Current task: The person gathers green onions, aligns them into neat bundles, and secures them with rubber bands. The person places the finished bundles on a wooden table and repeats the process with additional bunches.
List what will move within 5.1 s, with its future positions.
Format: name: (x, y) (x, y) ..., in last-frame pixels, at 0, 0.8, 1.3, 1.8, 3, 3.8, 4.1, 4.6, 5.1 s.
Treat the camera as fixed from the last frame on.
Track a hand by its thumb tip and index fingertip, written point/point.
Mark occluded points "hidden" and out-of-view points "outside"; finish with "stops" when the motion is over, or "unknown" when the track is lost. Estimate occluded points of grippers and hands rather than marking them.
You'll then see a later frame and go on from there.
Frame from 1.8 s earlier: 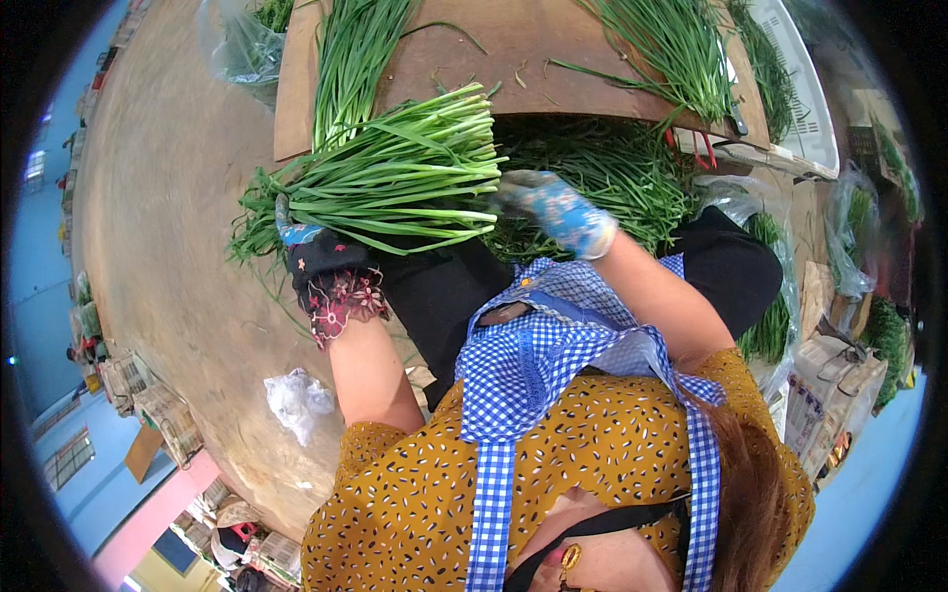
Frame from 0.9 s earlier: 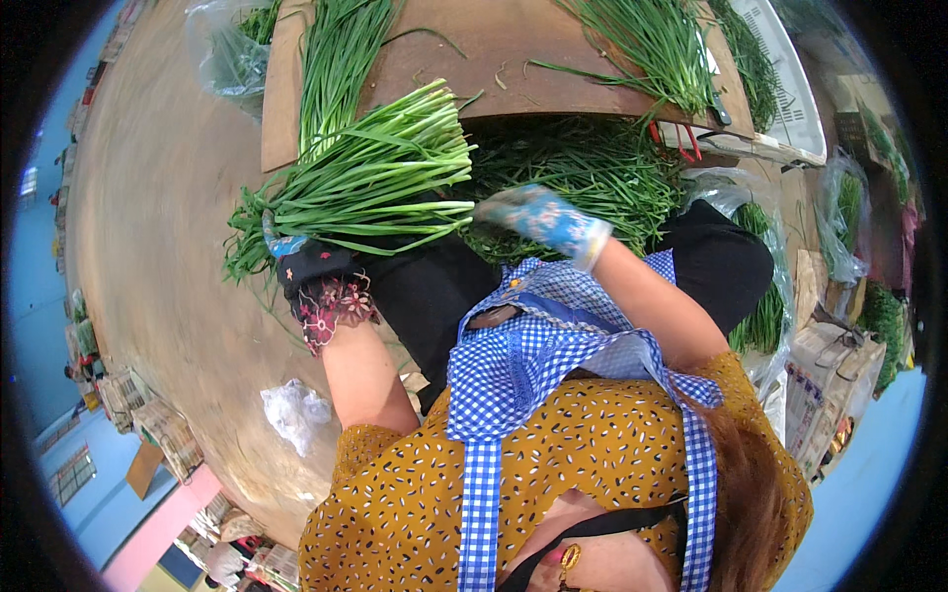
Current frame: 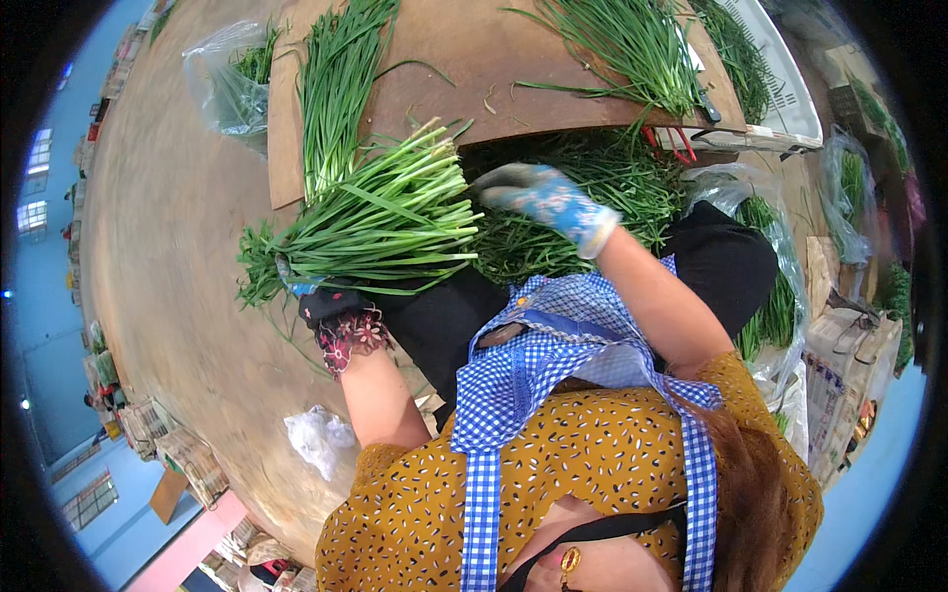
bunch of green onions: (370, 222) (371, 229) (367, 229) (380, 238) (381, 269) (385, 274) (377, 277) stops
left hand: (288, 238)/(310, 208) (288, 255)/(307, 221) (292, 249)/(305, 226) (287, 255)/(296, 248) (282, 247)/(289, 270) (283, 254)/(293, 277) (285, 262)/(288, 269) (285, 252)/(287, 271) (277, 267)/(279, 279)
right hand: (494, 201)/(492, 187) (581, 183)/(578, 167) (437, 199)/(439, 183) (601, 161)/(594, 159) (462, 247)/(438, 199) (536, 211)/(515, 172) (487, 249)/(477, 234) (470, 221)/(467, 228) (552, 204)/(551, 178)

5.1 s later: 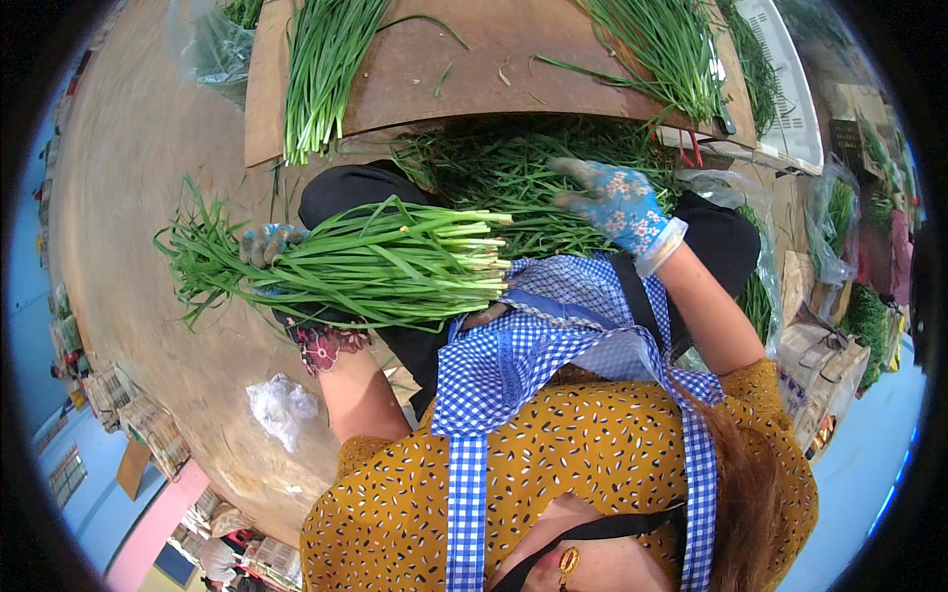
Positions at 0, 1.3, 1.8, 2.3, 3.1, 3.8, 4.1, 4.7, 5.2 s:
bunch of green onions: (351, 263) (352, 249) (346, 245) stops
left hand: (243, 251)/(245, 266) (248, 247)/(253, 244) (250, 247)/(256, 240) (247, 250)/(254, 238) (249, 257)/(259, 239) (256, 256)/(272, 232) (261, 254)/(279, 235) (244, 260)/(251, 244) (249, 258)/(256, 243)
right hand: (557, 205)/(558, 176) (512, 235)/(506, 217) (450, 225)/(444, 195) (481, 218)/(477, 190) (448, 210)/(449, 200) (439, 204)/(441, 185) (405, 210)/(410, 197) (508, 168)/(497, 170) (456, 179)/(452, 158)

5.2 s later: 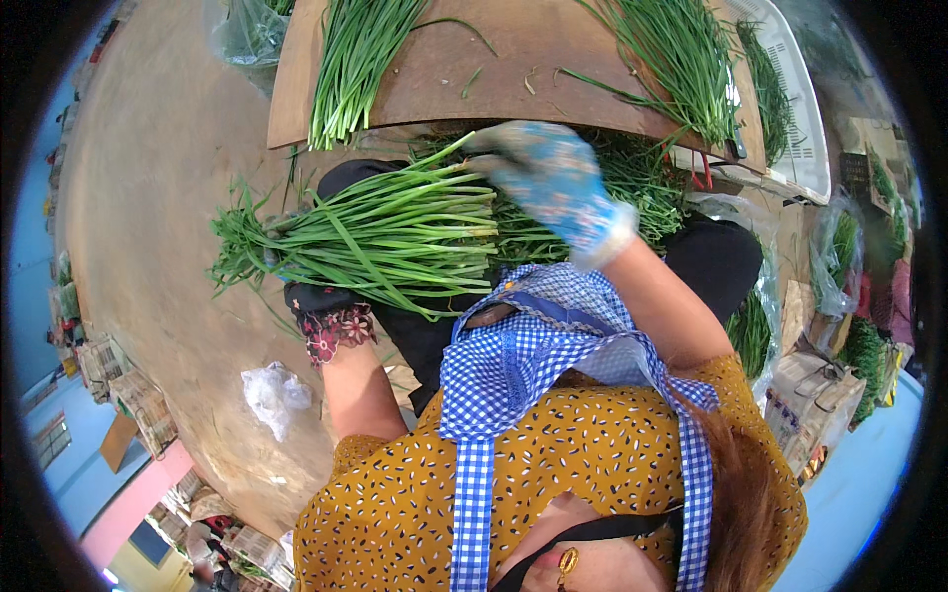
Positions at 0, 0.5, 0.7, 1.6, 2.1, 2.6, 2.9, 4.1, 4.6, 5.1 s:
bunch of green onions: (370, 232) (368, 246) (370, 249) (372, 256) (367, 268) (369, 264) (366, 238) (360, 207) (365, 216) (360, 216)
left hand: (274, 234)/(283, 220) (270, 240)/(274, 241) (270, 253)/(271, 243) (272, 243)/(273, 246) (271, 247)/(274, 254) (266, 245)/(269, 247) (266, 242)/(272, 236) (275, 219)/(294, 195) (278, 220)/(295, 197) (275, 205)/(297, 185)
right hand: (486, 176)/(484, 156) (545, 196)/(551, 190) (603, 185)/(606, 168) (460, 201)/(456, 200) (463, 246)/(458, 239) (474, 205)/(440, 179) (475, 224)/(459, 211) (449, 218)/(450, 186) (583, 218)/(568, 215) (488, 206)/(480, 186)

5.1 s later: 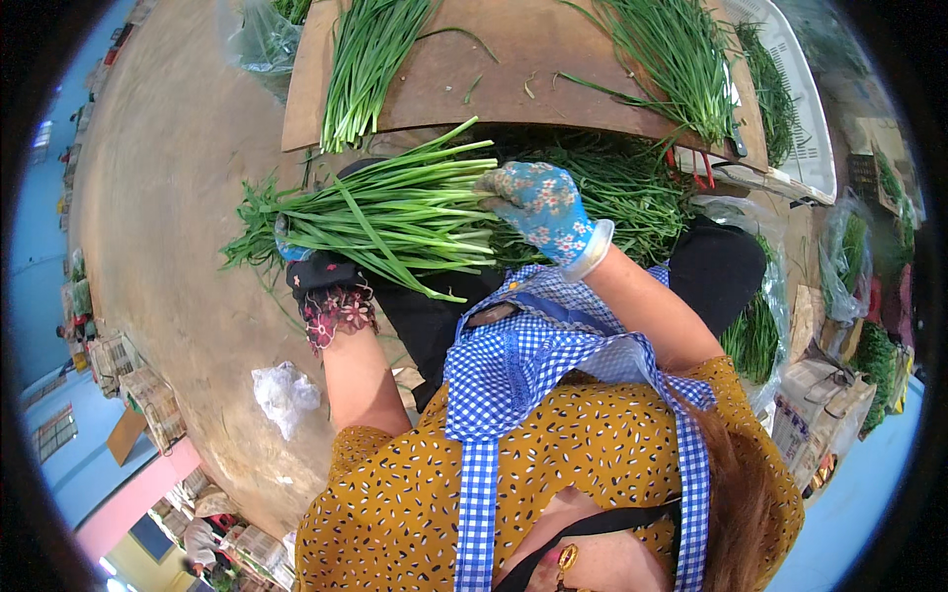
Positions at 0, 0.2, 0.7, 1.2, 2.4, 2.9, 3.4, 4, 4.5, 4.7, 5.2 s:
right hand: (495, 205)/(487, 186) (547, 191)/(545, 183) (482, 199)/(473, 178) (595, 183)/(594, 178) (444, 215)/(429, 199) (566, 192)/(551, 178) (475, 212)/(474, 200) (494, 190)/(495, 162) (535, 202)/(539, 175) (470, 192)/(478, 181) (495, 221)/(490, 220)

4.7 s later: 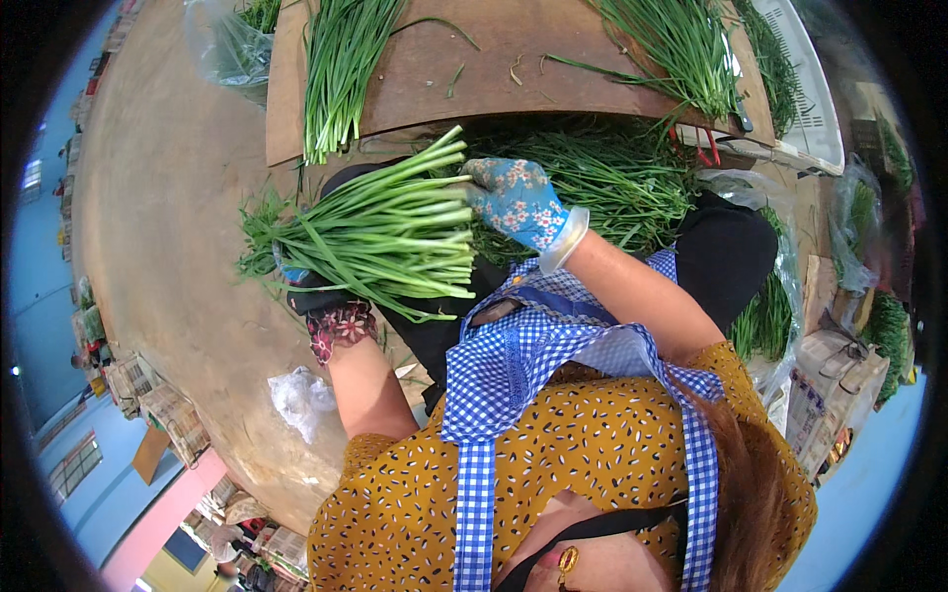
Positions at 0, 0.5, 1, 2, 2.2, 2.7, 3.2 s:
bunch of green onions: (366, 231) (370, 221) (371, 212) stops
left hand: (287, 230)/(305, 211) (290, 228)/(307, 207) (296, 225)/(316, 205) (348, 215)/(333, 200) (351, 220)/(334, 202) (331, 215)/(331, 203) (284, 231)/(292, 207)
right hand: (462, 192)/(469, 178) (490, 219)/(486, 217) (492, 228)/(492, 214) (489, 210)/(478, 196) (452, 213)/(433, 202) (596, 170)/(601, 164) (476, 226)/(479, 214)

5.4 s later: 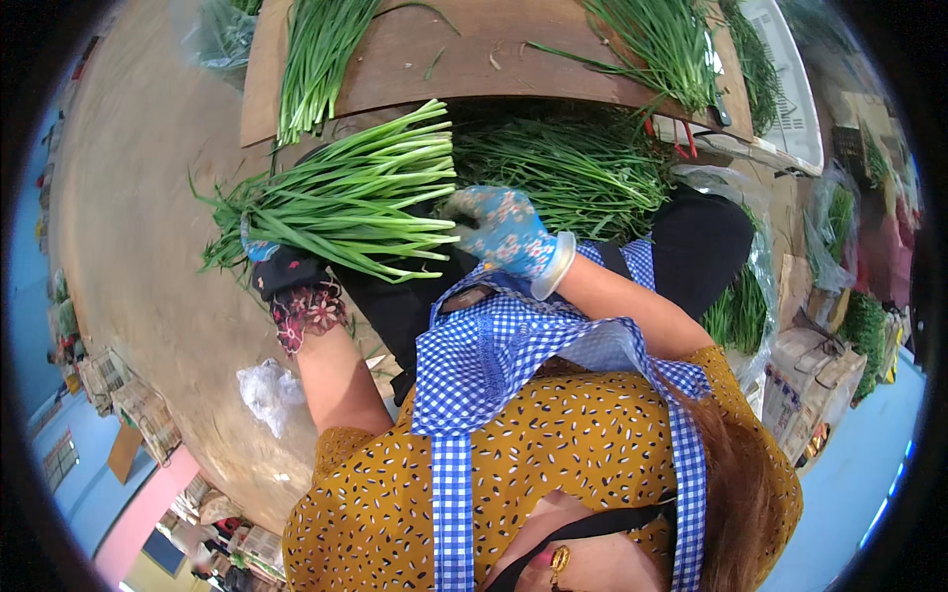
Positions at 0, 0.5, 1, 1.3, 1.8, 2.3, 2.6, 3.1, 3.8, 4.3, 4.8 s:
bunch of green onions: hidden (339, 198) (339, 199) (338, 194) (337, 191) (339, 188) (329, 179) (327, 172) (331, 164) (334, 184) (335, 192)
right hand: (449, 227)/(447, 214) (495, 203)/(503, 193) (608, 173)/(618, 168) (454, 224)/(452, 208) (410, 209)/(406, 192) (464, 160)/(469, 159) (555, 192)/(559, 186) (418, 192)/(414, 192) (428, 225)/(437, 203) (548, 204)/(560, 194) (501, 153)/(496, 154)

